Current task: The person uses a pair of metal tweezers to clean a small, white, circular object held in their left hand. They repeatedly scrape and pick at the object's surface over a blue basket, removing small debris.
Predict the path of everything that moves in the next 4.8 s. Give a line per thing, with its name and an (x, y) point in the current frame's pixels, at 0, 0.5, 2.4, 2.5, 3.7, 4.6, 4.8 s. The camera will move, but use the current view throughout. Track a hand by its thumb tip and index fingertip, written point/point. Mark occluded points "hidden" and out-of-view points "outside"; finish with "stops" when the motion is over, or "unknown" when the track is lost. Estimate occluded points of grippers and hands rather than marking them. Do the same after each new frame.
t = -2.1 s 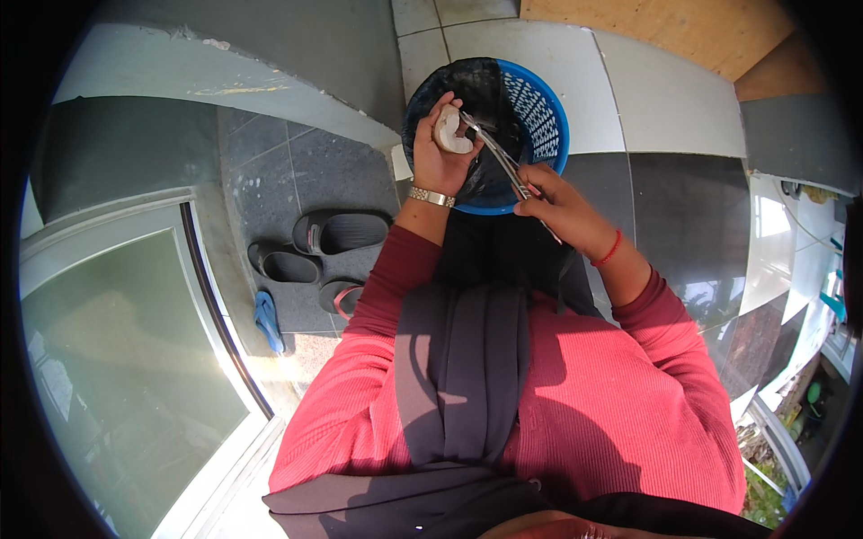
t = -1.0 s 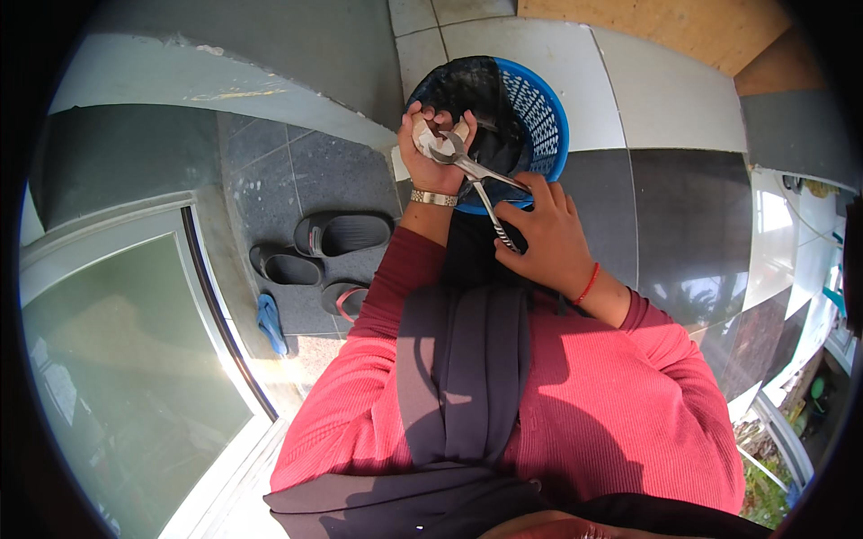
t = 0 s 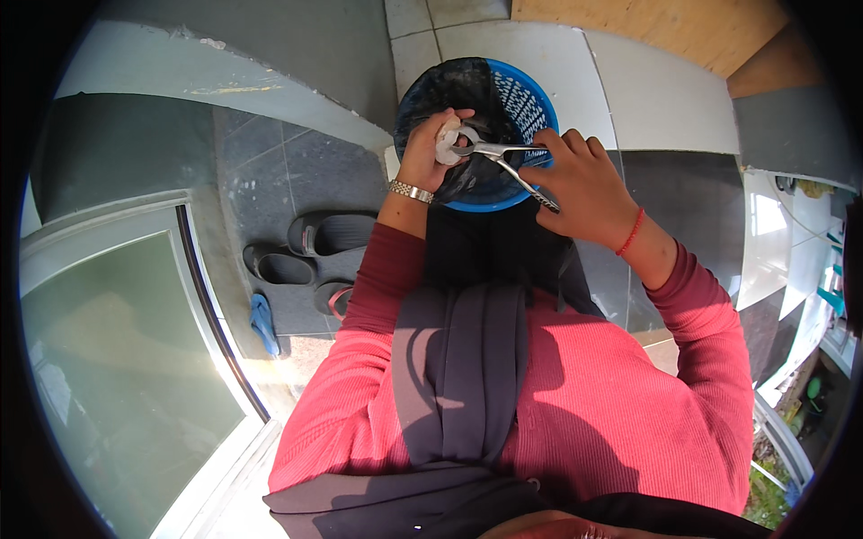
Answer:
metal plier-like nippers: (496, 152) (499, 132) (494, 136) (493, 137) (486, 132) (487, 124) (486, 123)
left hand: (448, 111)/(470, 115) (444, 102)/(459, 106) (443, 104)/(457, 110) (444, 104)/(458, 110) (436, 103)/(450, 109) stops
right hand: (550, 204)/(529, 179) (531, 160)/(519, 122) (546, 180)/(534, 159) (547, 179)/(534, 158) (534, 166)/(519, 128) (532, 135)/(526, 112) (530, 128)/(523, 112)

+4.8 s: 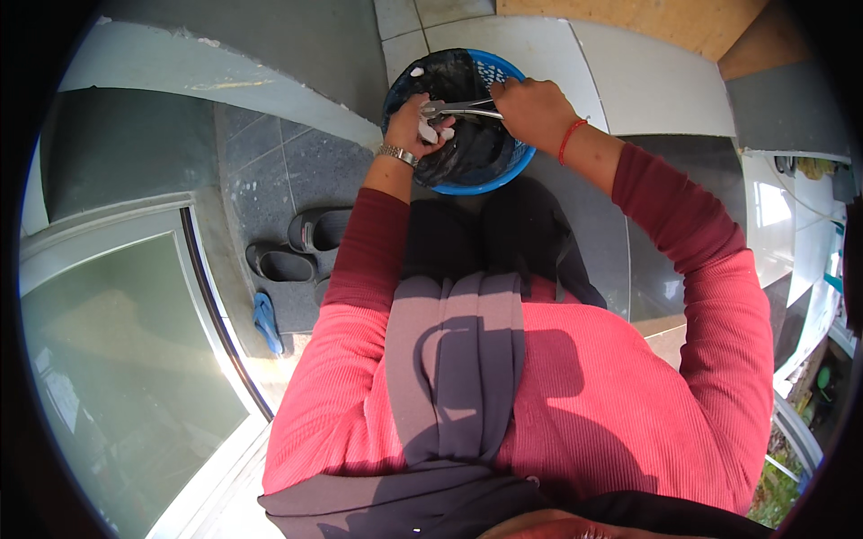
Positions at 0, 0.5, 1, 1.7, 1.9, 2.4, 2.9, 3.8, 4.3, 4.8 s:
white horseshoe-shaped dental cast: (427, 131) (421, 124) (432, 124) (428, 125) (418, 126) (405, 124) (407, 122) (416, 120) (435, 107) (415, 111)
metal plier-like nippers: (469, 108) (507, 101) (463, 74) (454, 75) (470, 97) (449, 139) (453, 139) (480, 142) (495, 149) (472, 126)
left hand: (424, 93)/(437, 101) (421, 97)/(436, 102) (418, 93)/(435, 82) (417, 97)/(430, 77) (398, 97)/(411, 76) (390, 99)/(400, 78) (389, 101)/(400, 83) (378, 107)/(403, 76) (379, 132)/(431, 107) (382, 89)/(410, 81)
right hand: (512, 110)/(504, 95) (539, 126)/(542, 114) (456, 111)/(473, 116) (450, 111)/(455, 101) (486, 156)/(491, 132) (481, 195)/(481, 174) (484, 187)/(483, 166) (527, 200)/(520, 182) (566, 183)/(567, 178) (513, 179)/(514, 163)

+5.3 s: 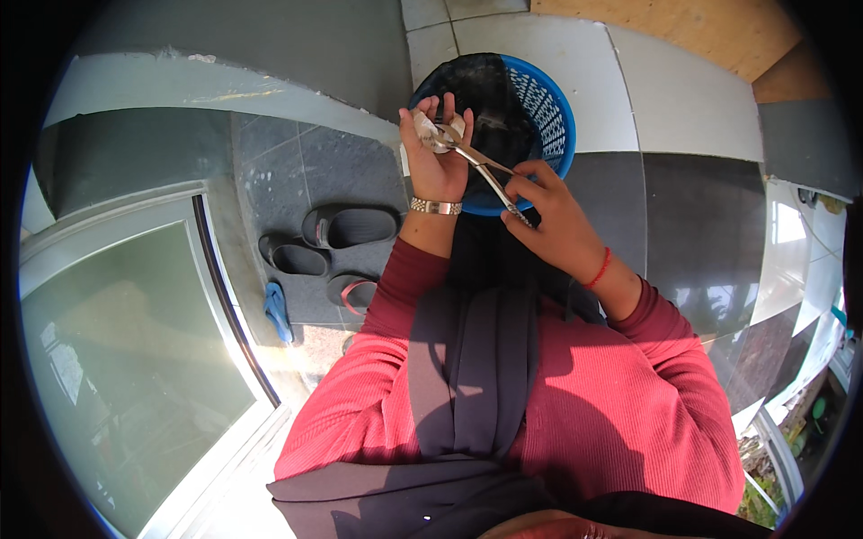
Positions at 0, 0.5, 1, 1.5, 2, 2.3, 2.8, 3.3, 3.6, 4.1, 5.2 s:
white horseshoe-shaped dental cast: (430, 135) (426, 138) (428, 140) (429, 136) (445, 141) (448, 145) stops
metal plier-like nippers: (477, 159) (474, 165) (473, 161) (497, 145) (504, 141) (503, 136) (503, 136) (502, 139) (508, 140) (512, 145) (505, 140)
left hand: (399, 112)/(428, 106) (396, 114)/(422, 108) (402, 114)/(424, 109) (405, 110)/(434, 105) (432, 109)/(466, 116) (441, 107)/(473, 121) (442, 110)/(471, 125) (439, 115)/(470, 126) (443, 117)/(473, 126) (448, 117)/(481, 127) (448, 113)/(481, 124)
right hand: (510, 218)/(513, 200) (499, 215)/(501, 197) (497, 207)/(504, 186) (517, 197)/(527, 180) (566, 174)/(539, 159) (571, 162)/(540, 152) (564, 164)/(542, 152) (555, 169)/(541, 152) (563, 174)/(547, 155) (577, 180)/(556, 161) (540, 168)/(552, 133)

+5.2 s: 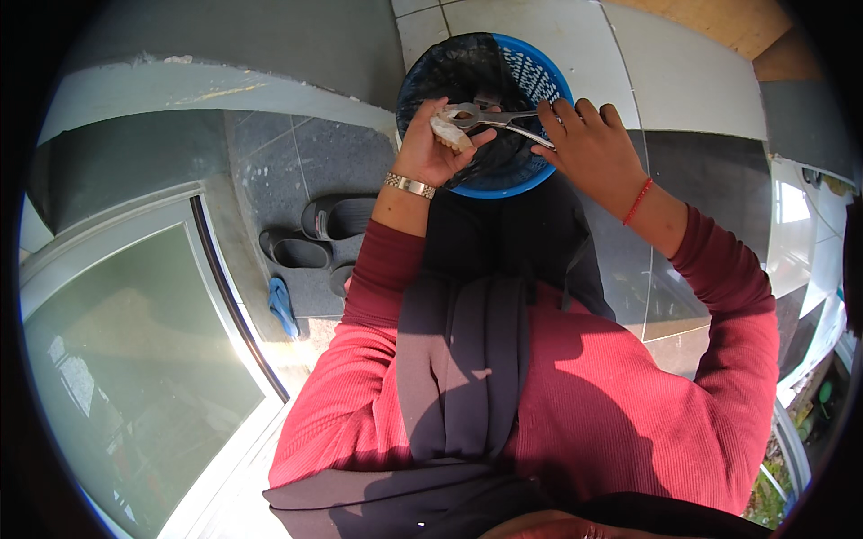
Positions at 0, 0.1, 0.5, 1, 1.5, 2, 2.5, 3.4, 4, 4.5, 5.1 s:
right hand: (540, 148)/(550, 111) (540, 148)/(550, 113) (537, 146)/(552, 121) (548, 175)/(541, 158) (549, 170)/(537, 151) (550, 157)/(531, 112) (556, 162)/(537, 143) (563, 168)/(549, 152) (562, 186)/(541, 161) (554, 179)/(541, 157) (556, 180)/(541, 157)

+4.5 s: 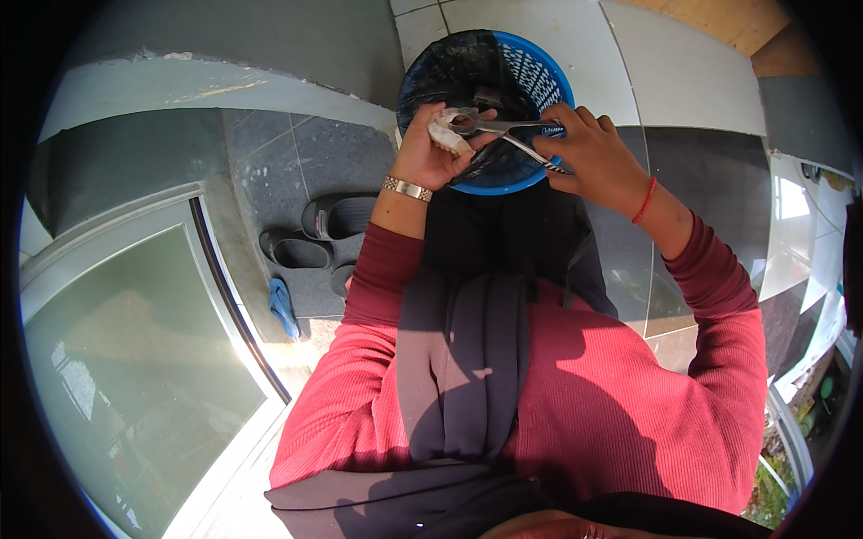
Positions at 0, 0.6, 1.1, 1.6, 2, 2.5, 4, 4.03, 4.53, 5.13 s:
white horseshoe-shaped dental cast: (442, 133) (442, 135) (444, 137) (441, 129) (439, 126) (456, 116) (432, 110) (433, 112) (444, 133) (450, 124)
metal plier-like nippers: (503, 129) (504, 131) (505, 129) (517, 123) (522, 170) (540, 168) (540, 141) (540, 141) (500, 150) (502, 146)
left hand: (436, 99)/(480, 109) (436, 101)/(477, 111) (438, 102)/(478, 113) (425, 97)/(455, 92) (407, 96)/(452, 87) (445, 95)/(464, 98) (417, 99)/(427, 80) (414, 99)/(428, 80) (418, 95)/(464, 90) (428, 94)/(464, 81)
right hand: (556, 174)/(542, 153) (557, 175)/(543, 152) (566, 162)/(537, 140) (559, 176)/(558, 154) (540, 228)/(539, 209) (556, 216)/(555, 206) (570, 162)/(541, 164) (564, 173)/(540, 169) (552, 208)/(542, 184) (543, 201)/(539, 180)

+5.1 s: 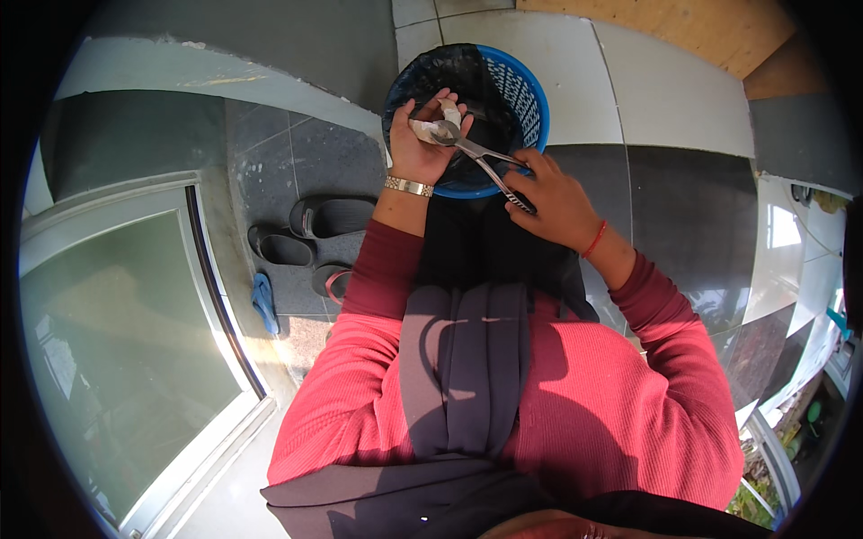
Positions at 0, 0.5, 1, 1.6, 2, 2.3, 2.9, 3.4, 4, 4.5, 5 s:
white horseshoe-shaped dental cast: (431, 131) (444, 134) (443, 138) (443, 136) (445, 137) (442, 135) (441, 132) (443, 126) (447, 117) (433, 117) (417, 122)
metal plier-like nippers: (477, 152) (477, 153) (476, 147) (476, 143) (478, 142) (481, 141) (466, 146) (461, 155) (485, 144) (474, 151) (458, 163)
left hand: (413, 101)/(448, 92) (415, 100)/(464, 103) (420, 101)/(467, 107) (416, 105)/(465, 105) (415, 113)/(463, 108) (416, 110)/(462, 106) (415, 110)/(455, 97) (413, 109)/(447, 92) (416, 110)/(432, 98) (399, 116)/(411, 90) (390, 122)/(405, 96)
right hand: (514, 207)/(510, 186) (513, 204)/(507, 182) (513, 187)/(509, 152) (498, 171)/(509, 139) (500, 168)/(515, 146) (506, 178)/(519, 167) (494, 186)/(499, 155) (480, 207)/(494, 166) (497, 199)/(517, 172) (497, 219)/(508, 201) (481, 221)/(494, 198)

